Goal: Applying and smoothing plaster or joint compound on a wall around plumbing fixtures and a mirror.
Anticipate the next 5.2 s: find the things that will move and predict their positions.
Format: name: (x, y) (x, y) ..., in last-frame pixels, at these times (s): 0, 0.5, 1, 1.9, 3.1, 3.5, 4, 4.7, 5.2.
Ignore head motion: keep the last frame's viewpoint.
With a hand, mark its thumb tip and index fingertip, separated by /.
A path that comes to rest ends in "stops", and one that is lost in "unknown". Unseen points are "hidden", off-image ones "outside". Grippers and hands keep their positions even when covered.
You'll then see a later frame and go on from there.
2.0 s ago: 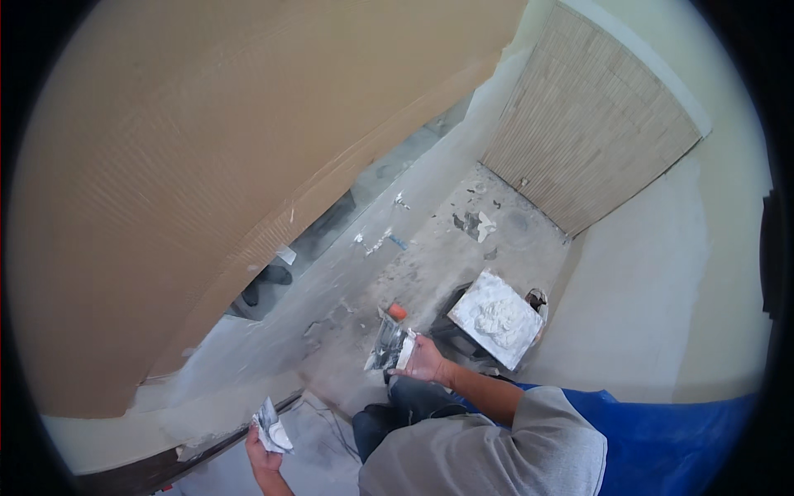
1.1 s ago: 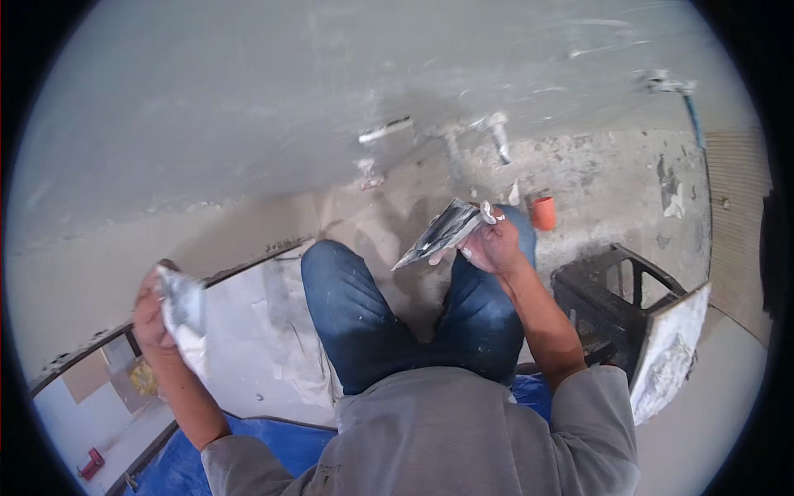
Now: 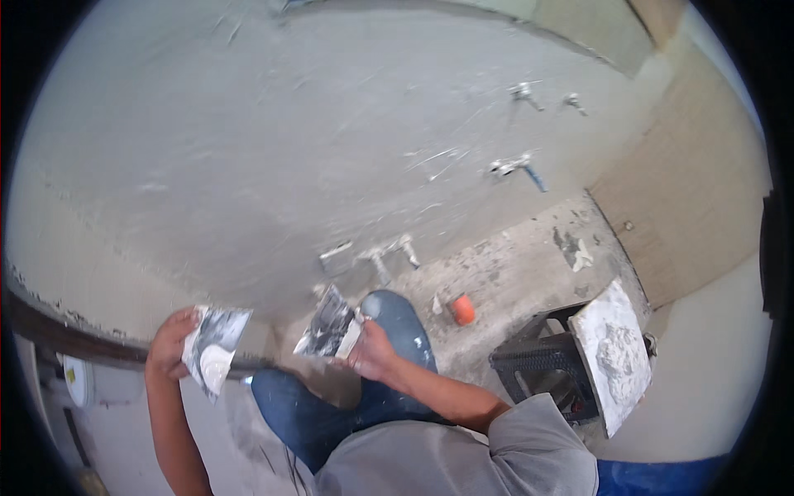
steel putty knife: (213, 346) (222, 339) (351, 308) (317, 321) (125, 320) (121, 320) (127, 324) (133, 327) (135, 325)
wide plaster-smeared steel scraper: (330, 327) (380, 311) (410, 307) (339, 325) (613, 119) (600, 100) (599, 86) (588, 69) (596, 80)
left hand: (196, 313)/(214, 317) (203, 314)/(220, 305) (325, 288)/(339, 280) (305, 293)/(302, 291) (104, 340)/(98, 319) (101, 339)/(95, 320) (105, 343)/(98, 325) (114, 351)/(106, 334) (116, 350)/(108, 332)
right hand: (359, 314)/(329, 313) (413, 303)/(381, 295) (435, 339)/(417, 322) (339, 308)/(331, 316) (629, 128)/(623, 121) (614, 101)/(607, 94) (609, 86)/(607, 91) (592, 69)/(591, 74) (608, 79)/(605, 83)

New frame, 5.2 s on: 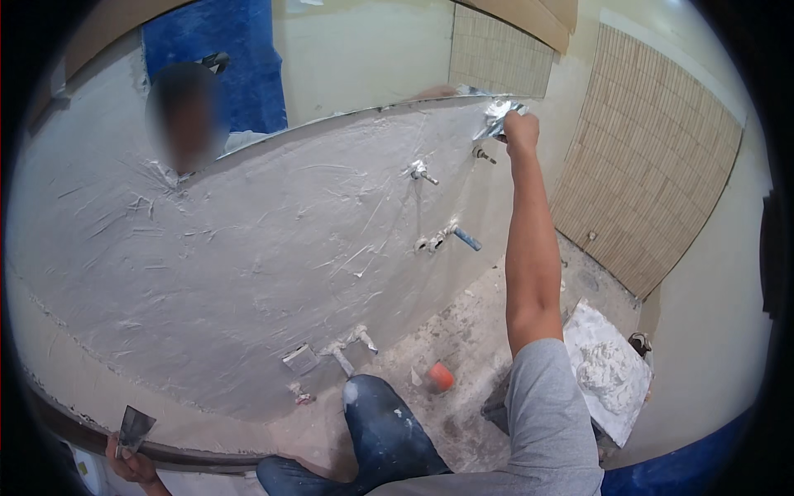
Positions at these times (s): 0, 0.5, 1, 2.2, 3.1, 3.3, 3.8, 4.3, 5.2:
steel putty knife: (134, 429) (133, 427) (134, 427) (131, 428) (132, 433) (133, 433) (133, 430) (131, 431) (120, 440)
wide plaster-smeared steel scraper: (499, 119) (485, 115) (478, 135) (519, 128) (512, 124) (499, 122) (475, 122) (511, 139) (494, 161)
left hand: (120, 449)/(111, 434) (122, 447)/(111, 433) (120, 446)/(111, 433) (117, 446)/(107, 433) (119, 450)/(110, 438) (120, 451)/(110, 438) (120, 451)/(110, 437) (118, 450)/(110, 437) (103, 452)/(93, 438)
right hand: (509, 114)/(509, 118) (485, 111)/(491, 117) (486, 141)/(491, 143) (520, 140)/(523, 135) (515, 131)/(519, 126) (502, 130)/(506, 119) (479, 143)/(477, 124) (517, 159)/(512, 139) (499, 181)/(491, 158)

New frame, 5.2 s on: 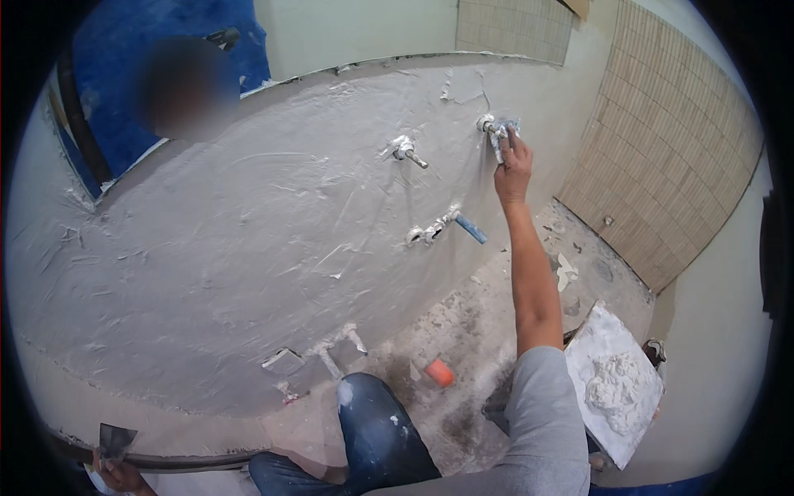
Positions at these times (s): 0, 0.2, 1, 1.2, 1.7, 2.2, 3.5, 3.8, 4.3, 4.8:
steel putty knife: (115, 444) (114, 442) (115, 440) (114, 445) (116, 449) (117, 443) (117, 447) (118, 440) (122, 432) (268, 418)
wide plaster-smeared steel scraper: (504, 136) (488, 165) (500, 84) (499, 93) (508, 124) (476, 160) (505, 139) (489, 160) (439, 195) (330, 395)
left hand: (101, 457)/(92, 444) (100, 456)/(90, 443) (100, 456)/(90, 444) (100, 460)/(91, 447) (100, 462)/(90, 451) (104, 461)/(94, 450) (103, 462)/(94, 451) (104, 457)/(97, 445) (110, 454)/(101, 440) (245, 430)/(246, 415)
right hand: (509, 159)/(500, 132) (495, 185)/(489, 158) (518, 108)/(500, 81) (513, 115)/(496, 93) (515, 145)/(502, 121) (472, 183)/(480, 156) (509, 158)/(510, 136) (484, 180)/(493, 161) (430, 199)/(450, 183) (328, 403)/(328, 396)

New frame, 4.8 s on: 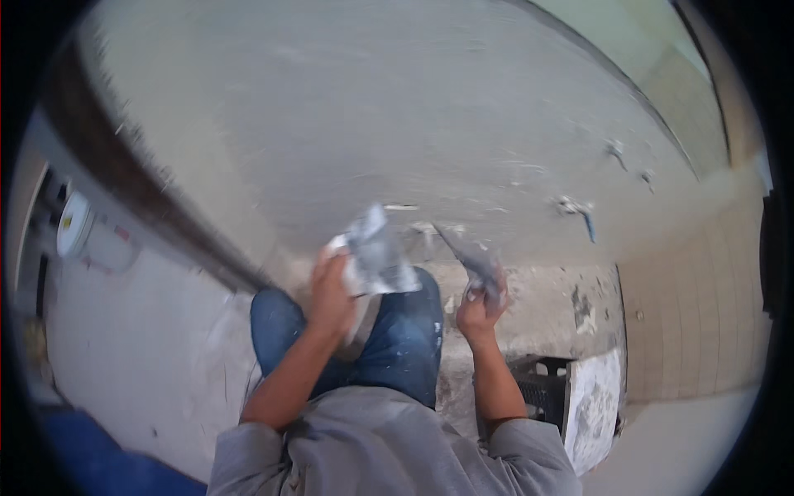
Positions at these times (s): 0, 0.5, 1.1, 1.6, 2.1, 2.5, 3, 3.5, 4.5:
steel putty knife: (375, 254) (294, 252) (339, 288) (269, 254) (183, 197) (175, 190) (165, 194) (167, 194) (174, 191)
wide plaster-smeared steel scraper: (474, 263) (394, 253) (381, 266) (457, 247) (633, 208) (630, 190) (606, 182) (627, 204) (643, 184)
left hand: (340, 252)/(350, 240) (280, 263)/(281, 252) (328, 288)/(322, 286) (249, 271)/(248, 257) (154, 223)/(148, 202) (145, 213)/(139, 194) (134, 216)/(130, 196) (134, 214)/(128, 196) (141, 211)/(137, 194)
right hand: (470, 268)/(468, 263) (405, 275)/(399, 263) (395, 282)/(379, 268) (476, 267)/(465, 246) (624, 221)/(629, 215) (623, 209)/(635, 194) (598, 204)/(614, 187) (623, 208)/(625, 209) (646, 191)/(640, 193)

